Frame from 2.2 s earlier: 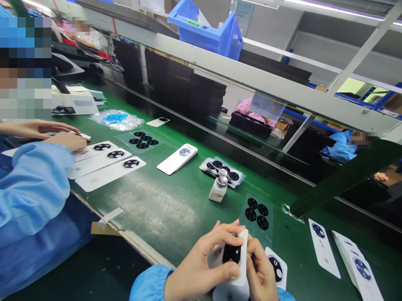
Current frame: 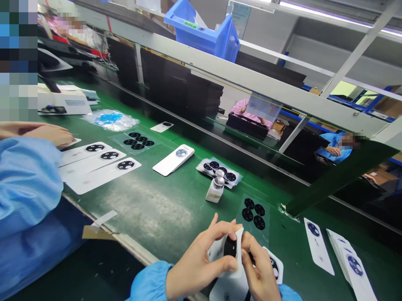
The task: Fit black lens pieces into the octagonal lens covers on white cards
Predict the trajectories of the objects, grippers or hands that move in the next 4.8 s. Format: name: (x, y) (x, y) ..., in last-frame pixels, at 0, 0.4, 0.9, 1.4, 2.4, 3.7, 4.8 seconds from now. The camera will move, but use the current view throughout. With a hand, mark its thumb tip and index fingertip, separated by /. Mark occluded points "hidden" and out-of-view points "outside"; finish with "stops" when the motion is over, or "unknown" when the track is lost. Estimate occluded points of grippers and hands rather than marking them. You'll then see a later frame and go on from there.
white card with black lens cover: (230, 269) (231, 272) (231, 277) (229, 268) (213, 244) (212, 243) (210, 252)
black tweezers: hidden hidden hidden hidden hidden (263, 234) (257, 223)
left hand: (238, 264)/(235, 244) (240, 269)/(236, 247) (247, 271)/(240, 250) (253, 254)/(239, 238) (234, 233)/(223, 228) (229, 229)/(224, 227) (234, 235)/(227, 227)
right hand: (239, 250)/(238, 261) (240, 252)/(241, 265) (244, 251)/(245, 263) (247, 239)/(248, 249) (236, 234)/(226, 230) (251, 230)/(242, 228) (244, 227)/(245, 223)

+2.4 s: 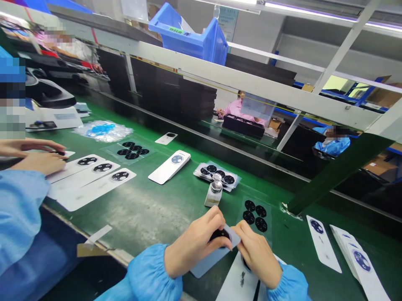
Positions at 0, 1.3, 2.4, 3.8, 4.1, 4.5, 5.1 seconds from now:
white card with black lens cover: (214, 253) (212, 252) (210, 262) (194, 242) (188, 238) (188, 236) (192, 240)
black tweezers: hidden (263, 239) (257, 227) (239, 183) (233, 182) (232, 183) (239, 208)
left hand: (233, 240)/(222, 235) (229, 235)/(223, 234) (234, 241)/(226, 233) (213, 218)/(205, 216) (209, 213)/(200, 212) (211, 212)/(201, 210) (217, 221)/(206, 215)
right hand: (237, 239)/(227, 235) (250, 236)/(241, 233) (244, 233)/(244, 228) (230, 185)/(233, 184) (224, 183)/(228, 183) (223, 183)/(227, 184) (228, 213)/(232, 210)

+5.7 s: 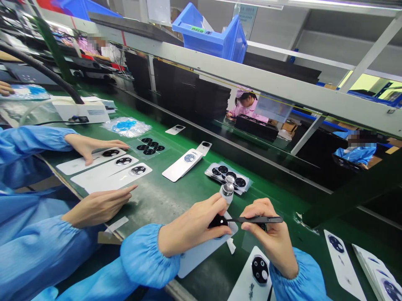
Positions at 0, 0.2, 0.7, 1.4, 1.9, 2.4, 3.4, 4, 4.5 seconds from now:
white card with black lens cover: (204, 247) (203, 247) (201, 240) (205, 233) (207, 236) (207, 237) (204, 232) (206, 234) (208, 240)
black tweezers: (255, 220) (255, 219) (248, 187) (254, 204) (253, 212) (254, 213) (250, 187) (250, 207) (250, 210)
left hand: (229, 227)/(222, 221) (225, 224)/(221, 220) (224, 225)/(216, 215) (217, 221)/(217, 213) (221, 222)/(222, 214) (221, 221)/(222, 215) (217, 220)/(217, 210) (219, 222)/(220, 212) (221, 230)/(223, 214)
right hand: (242, 222)/(246, 220) (241, 222)/(245, 220) (240, 186)/(243, 187) (244, 204)/(247, 201) (240, 214)/(243, 213) (241, 215)/(243, 214) (244, 187)/(246, 186) (238, 208)/(241, 207) (237, 215)/(239, 211)

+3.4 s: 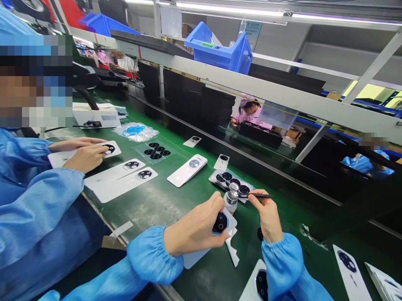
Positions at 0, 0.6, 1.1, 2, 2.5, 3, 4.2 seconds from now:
white card with black lens cover: (209, 241) (211, 244) (213, 250) (216, 257) stops
black tweezers: (256, 196) (256, 217) (257, 220) (258, 216) (256, 218) (257, 221) (259, 226)
left hand: (222, 229)/(223, 218) (224, 232)/(226, 221) (226, 240)/(228, 223) (229, 254)/(234, 237) (229, 257)/(236, 238) (228, 257)/(234, 239) (229, 256)/(243, 235)
right hand: (249, 195)/(251, 195) (244, 218)/(247, 217) (243, 224)/(246, 221) (246, 229)/(247, 223) (246, 229)/(247, 223) (245, 233)/(247, 227) (244, 235)/(245, 231)

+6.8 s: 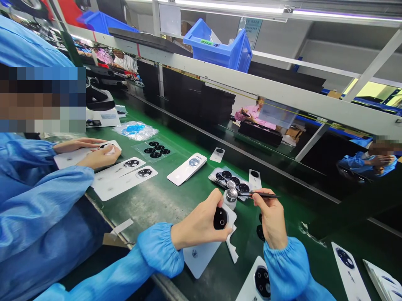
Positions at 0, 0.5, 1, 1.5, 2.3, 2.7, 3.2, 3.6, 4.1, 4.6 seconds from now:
black tweezers: (260, 195) (260, 221) (259, 222) (260, 222) (258, 220) (258, 220) (250, 193) (254, 193) (254, 213) (253, 216)
left hand: (227, 227)/(221, 211) (232, 231)/(227, 213) (233, 230)/(227, 213) (234, 229)/(226, 212) (231, 224)/(225, 210) (231, 222)/(226, 210) (225, 220)/(219, 207) (224, 220)/(219, 206) (229, 223)/(223, 208) (230, 222)/(223, 208)
right hand: (252, 195)/(255, 194) (246, 222)/(249, 220) (246, 222)/(249, 220) (246, 223)/(248, 221) (245, 221)/(248, 220) (245, 222)/(247, 219) (244, 192)/(246, 191) (247, 192)/(248, 192) (242, 213)/(245, 211) (242, 216)/(243, 214)

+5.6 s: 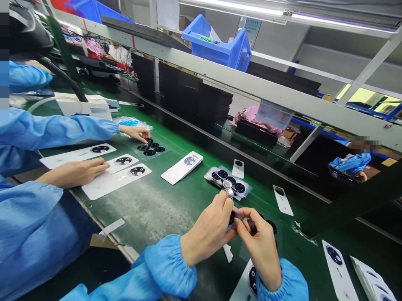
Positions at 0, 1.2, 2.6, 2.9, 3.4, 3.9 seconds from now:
white card with black lens cover: (219, 235) (218, 244) (220, 255) (225, 251) (225, 244) (225, 246)
black tweezers: (249, 222) (235, 209) (226, 214) (229, 214) (231, 233) (228, 240)
left hand: (229, 219)/(233, 217) (224, 222)/(232, 215) (223, 233)/(229, 203) (225, 227)/(229, 204) (224, 224)/(236, 224) (220, 226)/(239, 221)
right hand: (237, 219)/(234, 217) (235, 221)/(236, 215) (229, 236)/(231, 219) (232, 230)/(232, 219) (232, 229)/(230, 225) (235, 229)/(228, 228)

